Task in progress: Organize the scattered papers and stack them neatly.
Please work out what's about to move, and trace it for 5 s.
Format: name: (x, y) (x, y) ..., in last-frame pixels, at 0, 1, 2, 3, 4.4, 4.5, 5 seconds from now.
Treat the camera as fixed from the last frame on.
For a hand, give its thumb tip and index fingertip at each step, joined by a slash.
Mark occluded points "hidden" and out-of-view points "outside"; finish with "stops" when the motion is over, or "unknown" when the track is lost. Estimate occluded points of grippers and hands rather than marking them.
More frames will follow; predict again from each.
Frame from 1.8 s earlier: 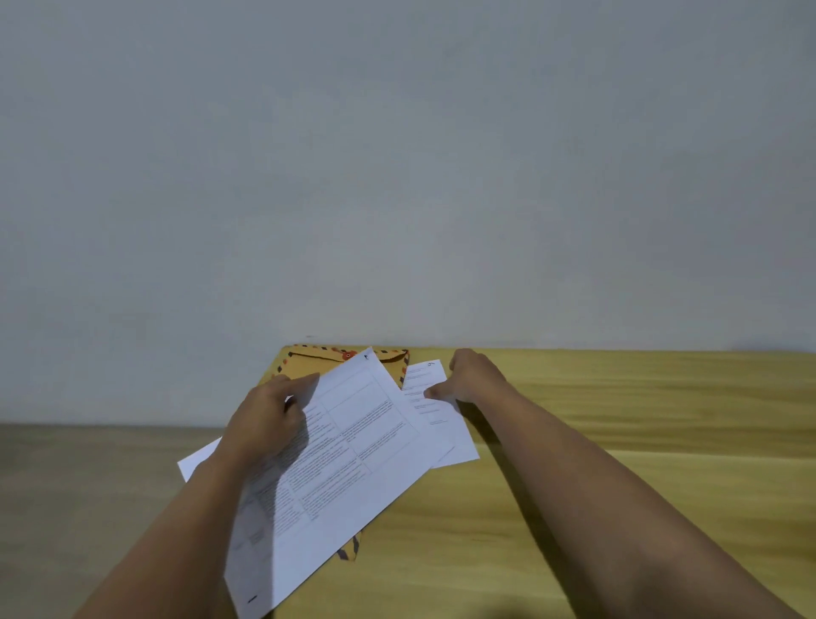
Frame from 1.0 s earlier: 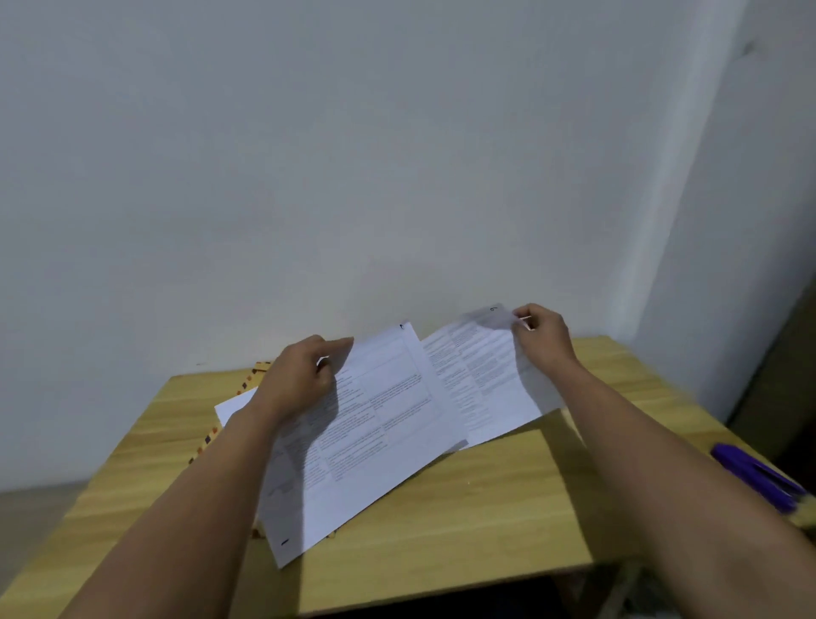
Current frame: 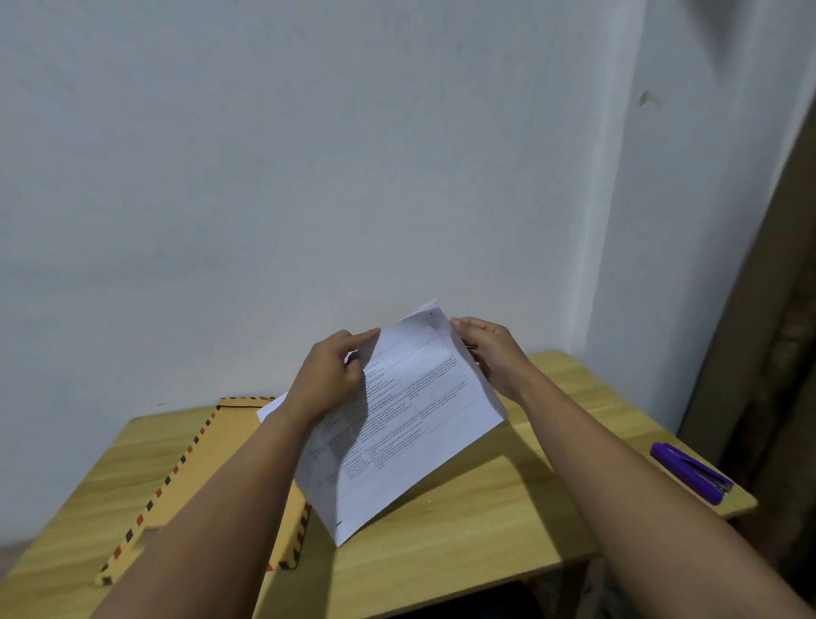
stack of printed white papers: (383, 411) (384, 405) (380, 403) (378, 416) (400, 496) stops
left hand: (351, 359)/(378, 330) (360, 355)/(366, 341) (367, 361)/(399, 337) (372, 354)/(406, 328) (398, 438)/(405, 430) stops
right hand: (450, 322)/(440, 331) (449, 337)/(444, 327) (457, 373)/(449, 366) (454, 346)/(446, 361) (455, 424)/(450, 432) (455, 424)/(450, 429) (449, 417)/(450, 421)

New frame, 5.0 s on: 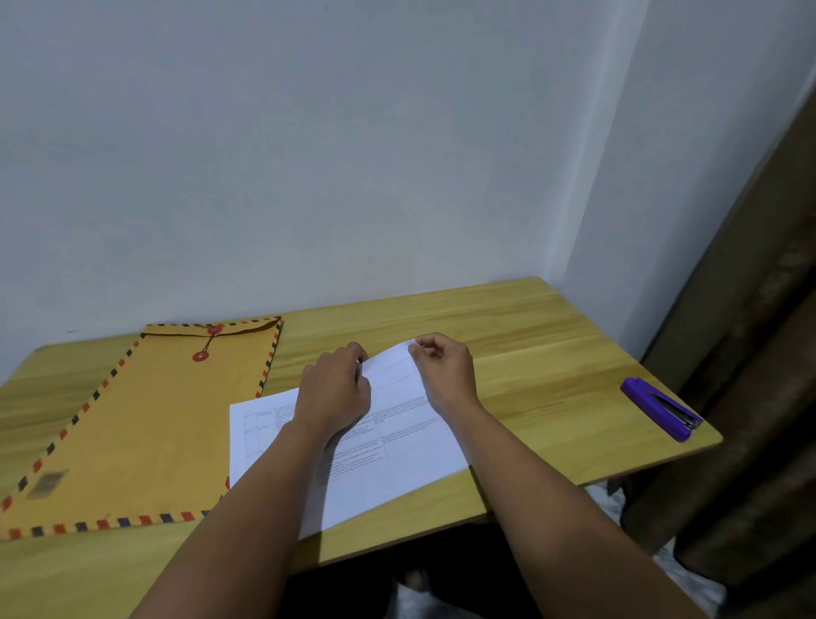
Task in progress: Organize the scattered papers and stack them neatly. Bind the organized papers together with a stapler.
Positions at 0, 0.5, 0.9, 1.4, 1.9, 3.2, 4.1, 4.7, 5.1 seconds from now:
stack of printed white papers: (354, 430) (351, 429) (348, 434) (347, 432) (348, 435) (349, 426) (350, 427) (364, 426) (399, 423)
purple stapler: (660, 408) (660, 408) (660, 408) (640, 406) (621, 404) (467, 365) (455, 351) (550, 359) (591, 374)
left hand: (357, 376)/(363, 364) (362, 367)/(369, 362) (357, 370)/(365, 370) (354, 370)/(362, 366) (361, 378)/(366, 369) (375, 359)/(375, 363) (375, 360)/(375, 363) (393, 364)/(394, 363) (413, 359)/(413, 354)
right hand: (412, 347)/(412, 352) (420, 349)/(420, 338) (423, 370)/(429, 345) (558, 373)/(564, 380) (610, 391)/(619, 389) (443, 380)/(445, 361) (435, 365)/(433, 349) (522, 367)/(539, 359) (510, 345)/(530, 329)

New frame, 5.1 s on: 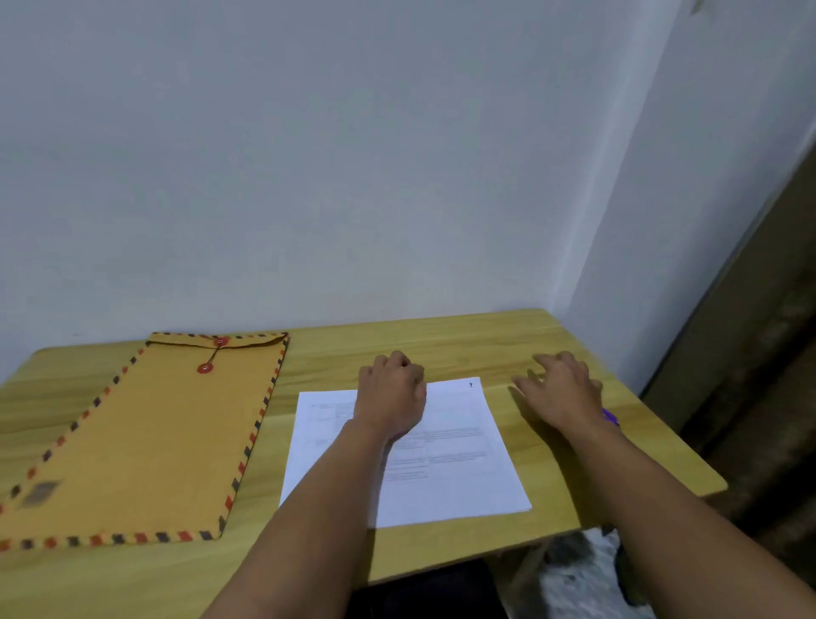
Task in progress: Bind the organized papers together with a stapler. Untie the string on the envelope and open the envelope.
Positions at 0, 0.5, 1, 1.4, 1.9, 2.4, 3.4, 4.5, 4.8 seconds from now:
yellow string-tie envelope with striped border: (163, 431) (164, 432) (161, 468) (141, 525) (157, 518) stops
left hand: (418, 384)/(418, 379) (176, 382)/(174, 369) (136, 425)/(127, 403) (101, 442)/(85, 428) (128, 408)/(129, 383) stops
right hand: (515, 376)/(535, 361) (267, 357)/(285, 343) (171, 405)/(197, 373) (150, 441)/(187, 432) (169, 396)/(194, 394) (153, 390)/(165, 391) (164, 423)/(173, 418) (169, 433)/(185, 432) (197, 367)/(209, 367)

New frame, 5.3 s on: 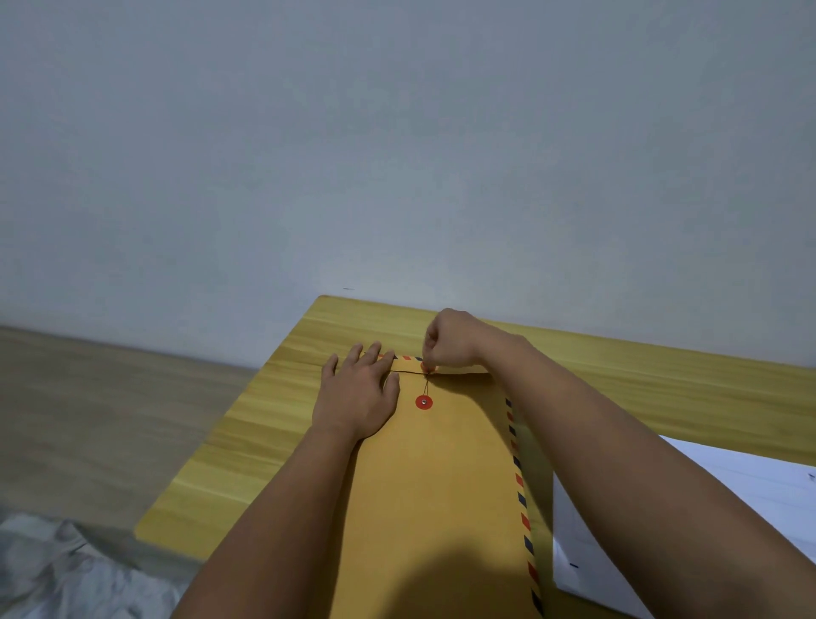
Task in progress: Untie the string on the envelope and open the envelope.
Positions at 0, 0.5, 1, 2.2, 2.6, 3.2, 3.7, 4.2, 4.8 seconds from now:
yellow string-tie envelope with striped border: (423, 489) (424, 490) (423, 492) (422, 488) (422, 488) (415, 427) (418, 423) (395, 419) (389, 413)
left hand: (395, 372)/(392, 348) (394, 372)/(392, 348) (394, 373)/(391, 348) (394, 378)/(386, 368) (426, 397)/(407, 348) (542, 412)/(500, 380) (572, 457)/(538, 388) (535, 437)/(529, 416) (501, 430)/(496, 394)
right hand: (425, 361)/(431, 363) (437, 350)/(437, 353) (416, 371)/(420, 377) (496, 321)/(488, 315) (465, 360)/(462, 353) (586, 435)/(581, 424) (579, 443)/(563, 429) (561, 449)/(557, 413) (556, 430)/(535, 402)

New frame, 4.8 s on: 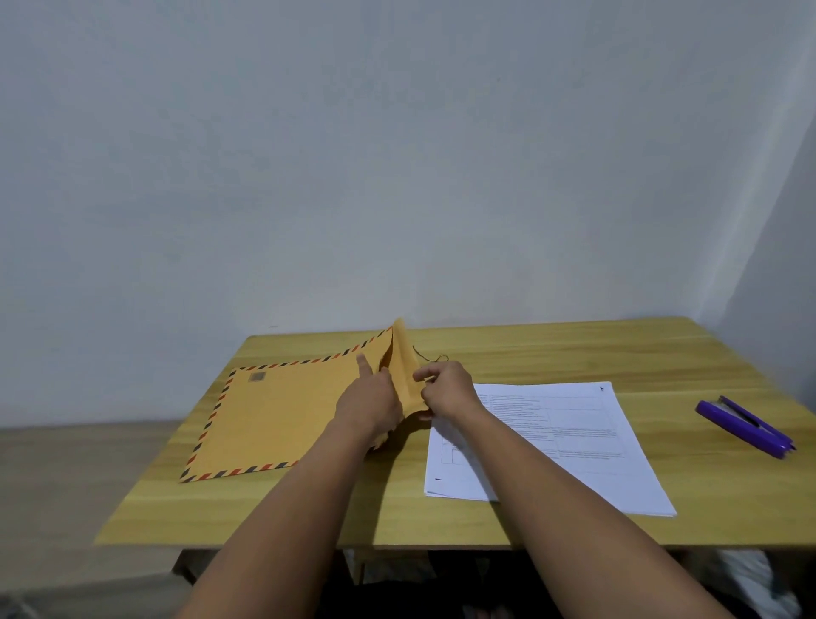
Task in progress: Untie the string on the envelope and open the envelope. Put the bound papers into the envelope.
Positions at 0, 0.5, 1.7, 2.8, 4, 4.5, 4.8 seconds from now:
stack of printed white papers: (542, 443) (542, 443) (542, 443) (527, 441) (498, 298) (527, 266) (487, 331)
yellow string-tie envelope with striped border: (301, 408) (318, 388) (302, 383) (305, 384) (296, 384) stops
left hand: (390, 404)/(386, 380) (391, 389)/(386, 364) (369, 379)/(363, 350) (378, 373)/(370, 347) (374, 379)/(367, 345) (377, 387)/(368, 349) (375, 377)/(370, 347)
right hand: (428, 395)/(412, 379) (418, 391)/(409, 373) (414, 367)/(403, 355) (581, 420)/(612, 413) (580, 263)/(571, 260) (617, 236)/(607, 231) (558, 288)/(550, 290)

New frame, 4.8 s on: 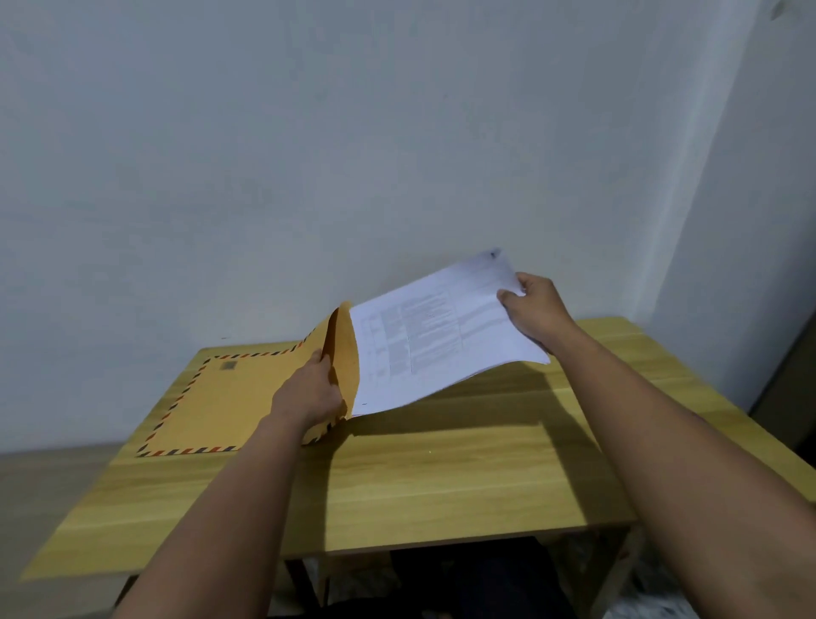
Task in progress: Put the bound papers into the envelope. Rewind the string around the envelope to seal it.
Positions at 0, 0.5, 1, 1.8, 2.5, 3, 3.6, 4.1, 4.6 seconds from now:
stack of printed white papers: (440, 334) (429, 336) (398, 348) (384, 362) (378, 368) (374, 373) hidden hidden hidden
yellow string-tie envelope with striped border: (249, 396) (260, 394) (292, 387) (282, 393) (300, 389) (292, 400) (371, 431) (356, 444) (398, 456)
left hand: (333, 385)/(327, 355) (348, 404)/(341, 357) (372, 386)/(369, 352) (364, 402)/(367, 346) (378, 381)/(383, 346) (371, 388)/(368, 342) (363, 386)/(350, 345) (377, 397)/(355, 373) (374, 395)/(364, 349)
right hand: (504, 292)/(498, 295) (497, 304)/(494, 305) (453, 326)/(442, 326) (414, 361)/(405, 361) (386, 372)/(381, 380) (403, 358)/(417, 345) (445, 340)/(432, 350) (415, 361)/(411, 360) (416, 373)/(412, 376)

